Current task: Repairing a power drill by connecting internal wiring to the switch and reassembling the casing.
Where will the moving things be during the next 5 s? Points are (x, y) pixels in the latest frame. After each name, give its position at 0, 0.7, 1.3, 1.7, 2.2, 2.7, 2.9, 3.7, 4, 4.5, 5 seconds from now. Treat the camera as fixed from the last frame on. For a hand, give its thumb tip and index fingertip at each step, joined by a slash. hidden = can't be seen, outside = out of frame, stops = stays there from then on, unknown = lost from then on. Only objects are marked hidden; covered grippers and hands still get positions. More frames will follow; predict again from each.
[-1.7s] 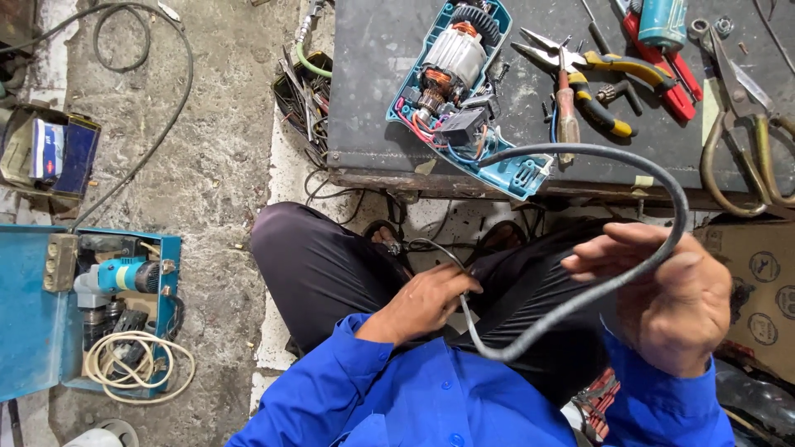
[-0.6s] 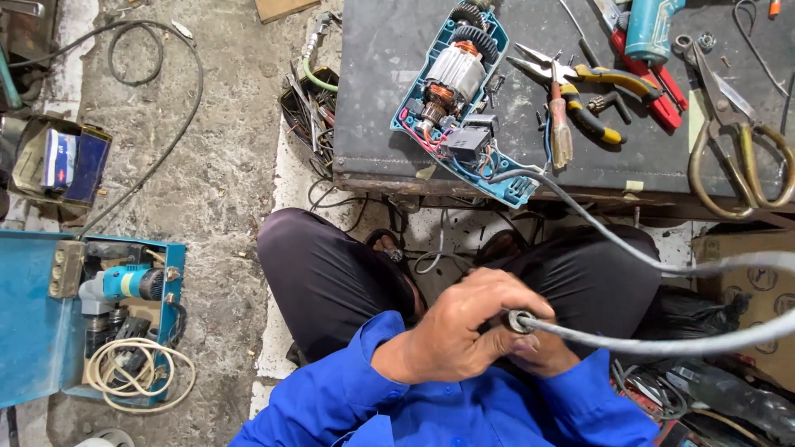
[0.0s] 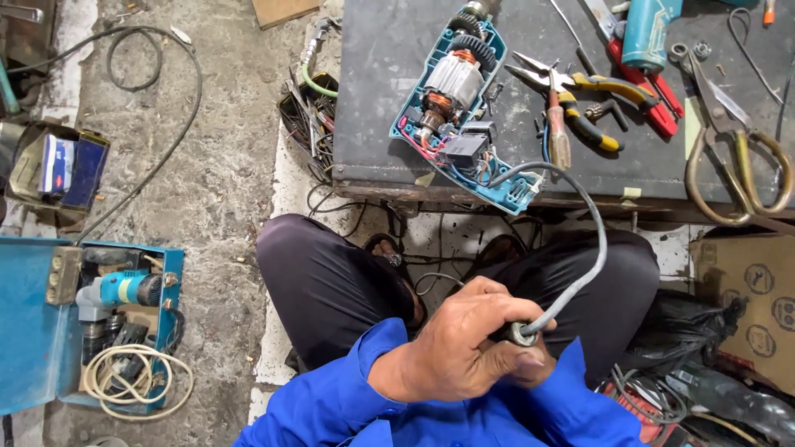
grey power cord: (600, 255) (533, 225) (364, 205) (374, 221) (372, 216) (419, 216) (467, 228) (555, 217) (508, 223) (507, 216) (509, 213)
black rubber cord sleeve: (518, 333) (473, 299) hidden hidden hidden hidden hidden (503, 256) (511, 239) (525, 234) (532, 229)
left hand: (526, 358)/(544, 319) (495, 313)/(504, 285) (375, 225)/(388, 227) (381, 206)/(396, 204) (386, 214)/(402, 214) (434, 232)/(442, 231) (461, 262)/(467, 238) (522, 261)/(516, 275) (530, 242)/(533, 251) (547, 242)/(554, 234) (546, 241)/(550, 233)
right hand: (473, 304)/(473, 295) (466, 303)/(470, 308) (459, 275)/(454, 265) (473, 257)/(456, 242) (473, 271)/(461, 256) (449, 273)/(448, 268) (468, 263)/(474, 285) (489, 399)/(488, 396) (501, 375)/(500, 379) (520, 276)/(519, 293) (550, 284)/(542, 264)

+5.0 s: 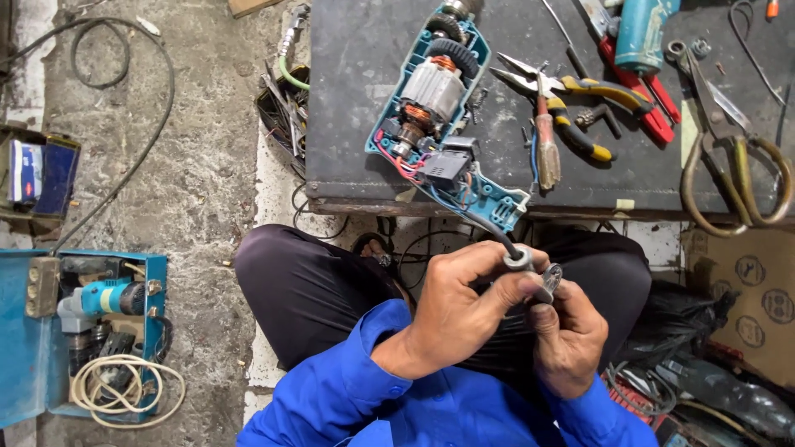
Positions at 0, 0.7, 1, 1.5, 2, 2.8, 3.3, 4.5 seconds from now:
grey power cord: (496, 233) (503, 296) (497, 290) (499, 286) (501, 287) (502, 287) (499, 283) (488, 281)
black rubber cord sleeve: (519, 260) (535, 267) (528, 249) (532, 228) (529, 230) (517, 230) stops
left hand: (535, 276)/(539, 263) (521, 248)/(529, 251) (514, 255)/(510, 248) (473, 222)/(489, 227) (483, 232)/(492, 223) (493, 211)/(491, 222) (492, 209)/(488, 225) (461, 229)/(463, 236)
right hand: (540, 306)/(532, 281) (539, 309)/(589, 265) (543, 269)/(550, 248) (552, 243)/(554, 232) (544, 245)/(538, 239) (530, 240)/(526, 216) (520, 231)/(516, 215) (513, 230)/(519, 210)

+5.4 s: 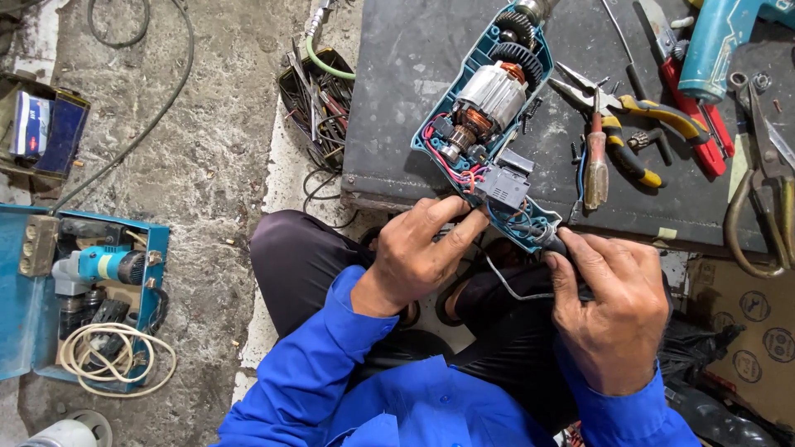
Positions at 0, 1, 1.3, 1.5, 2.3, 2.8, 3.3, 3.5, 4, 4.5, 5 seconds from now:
opened teal power drill: (489, 113) (488, 112) (490, 112) (491, 113) (490, 111) (489, 113) (482, 110) stops
grey power cord: (511, 292) (510, 292) (512, 292) (513, 290) (509, 288) (502, 287) (487, 281) (478, 277) (467, 269) (467, 271) (480, 278)
left hand: (467, 225)/(486, 212) (473, 215)/(483, 209) (477, 223)/(479, 206) (477, 220)/(480, 209) (481, 221)/(474, 207) (479, 219)/(473, 207) (473, 219)/(470, 206) (469, 219)/(466, 204) (464, 217)/(465, 202) (447, 196)/(447, 188) (452, 195)/(454, 184)
right hand: (553, 249)/(564, 228) (553, 251)/(561, 229) (554, 251)/(563, 230) (555, 252)/(568, 224) (550, 252)/(574, 221) (512, 233)/(528, 216) (502, 205)/(506, 189) (500, 210)/(511, 190) (503, 206)/(504, 180) (500, 205)/(506, 179) (496, 208)/(500, 167)

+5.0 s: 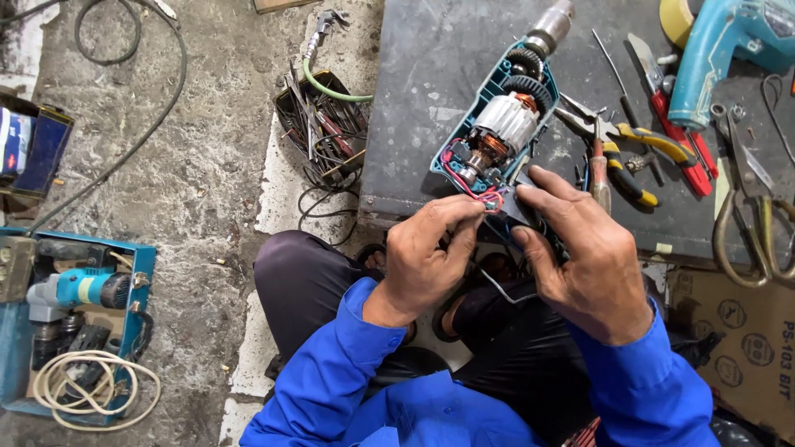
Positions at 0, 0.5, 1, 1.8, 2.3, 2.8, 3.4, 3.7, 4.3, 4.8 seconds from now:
grey power cord: (506, 296) (519, 305) (521, 304) (523, 299) (521, 295) (521, 295) (520, 295) (518, 295) (527, 298) (540, 294)
left hand: (476, 216)/(479, 207) (481, 218)/(484, 206) (486, 212)/(489, 203) (481, 201)/(492, 191) (497, 199)/(501, 191) (492, 194)/(496, 192) (491, 194)/(495, 191) (479, 196)/(483, 190) (478, 199)/(481, 195) (485, 205)/(489, 199)
right hand: (518, 228)/(521, 191) (525, 222)/(528, 189) (523, 224)/(529, 193) (518, 222)/(521, 197) (517, 219)/(523, 197) (517, 222)/(523, 199) (515, 220)/(522, 198) (512, 220)/(518, 197) (545, 234)/(524, 195) (549, 222)/(526, 204)

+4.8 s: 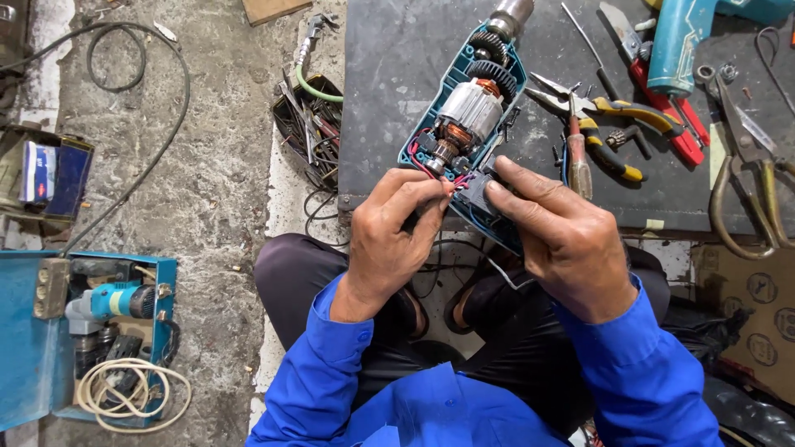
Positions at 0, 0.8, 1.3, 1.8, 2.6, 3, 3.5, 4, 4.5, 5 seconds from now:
opened teal power drill: (466, 128) (468, 131) (466, 132) (444, 165) (447, 176) stops
grey power cord: (509, 281) (517, 285) hidden hidden hidden (485, 322) stops
left hand: (446, 195)/(448, 189) (468, 241)/(471, 233) (460, 236)/(468, 227) (436, 258)/(445, 251) (439, 262)/(447, 237) (424, 261)/(444, 250) (427, 264)/(438, 251) (424, 265)/(439, 241) (424, 264)/(443, 246) (425, 262)/(430, 279)
right hand: (516, 208)/(488, 191) (506, 215)/(482, 200) (491, 238)/(482, 197) (457, 277)/(456, 237) (473, 273)/(453, 255) (465, 257)/(438, 242) (455, 264)/(425, 236) (485, 240)/(415, 242) (473, 252)/(438, 224) (486, 237)/(438, 214)

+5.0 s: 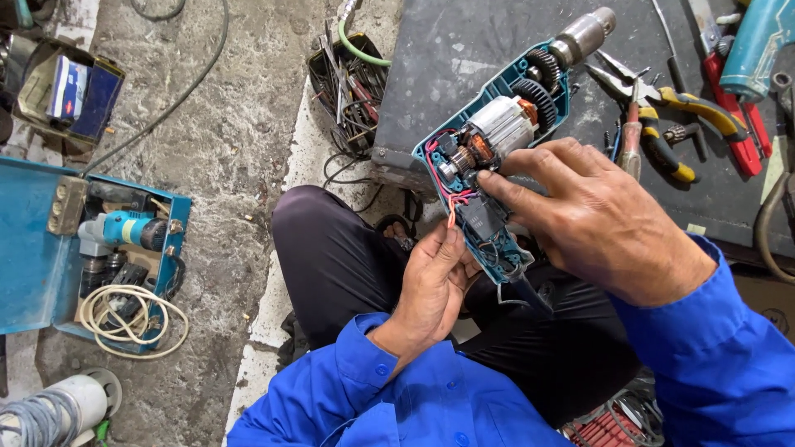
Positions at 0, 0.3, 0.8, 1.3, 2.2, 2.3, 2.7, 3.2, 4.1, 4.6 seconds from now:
black rubber cord sleeve: (532, 298) (529, 297) (529, 298) (528, 296) (522, 298) (521, 297) (513, 298) (513, 298) hidden hidden
left hand: (457, 229)/(459, 248) (455, 230)/(468, 227) (471, 229)/(488, 211) (459, 223)/(481, 209) (479, 231)/(483, 209) (482, 232)/(483, 210) (471, 225)/(475, 215) (473, 224)/(480, 211) (488, 221)/(483, 215) (494, 227)/(478, 214)
right hand: (528, 212)/(485, 177) (552, 209)/(487, 178) (533, 203)/(489, 182) (518, 200)/(488, 181) (532, 213)/(489, 181) (524, 212)/(487, 181) (513, 206)/(484, 181) (516, 202)/(486, 177) (476, 271)/(501, 230) (488, 275)/(501, 243)

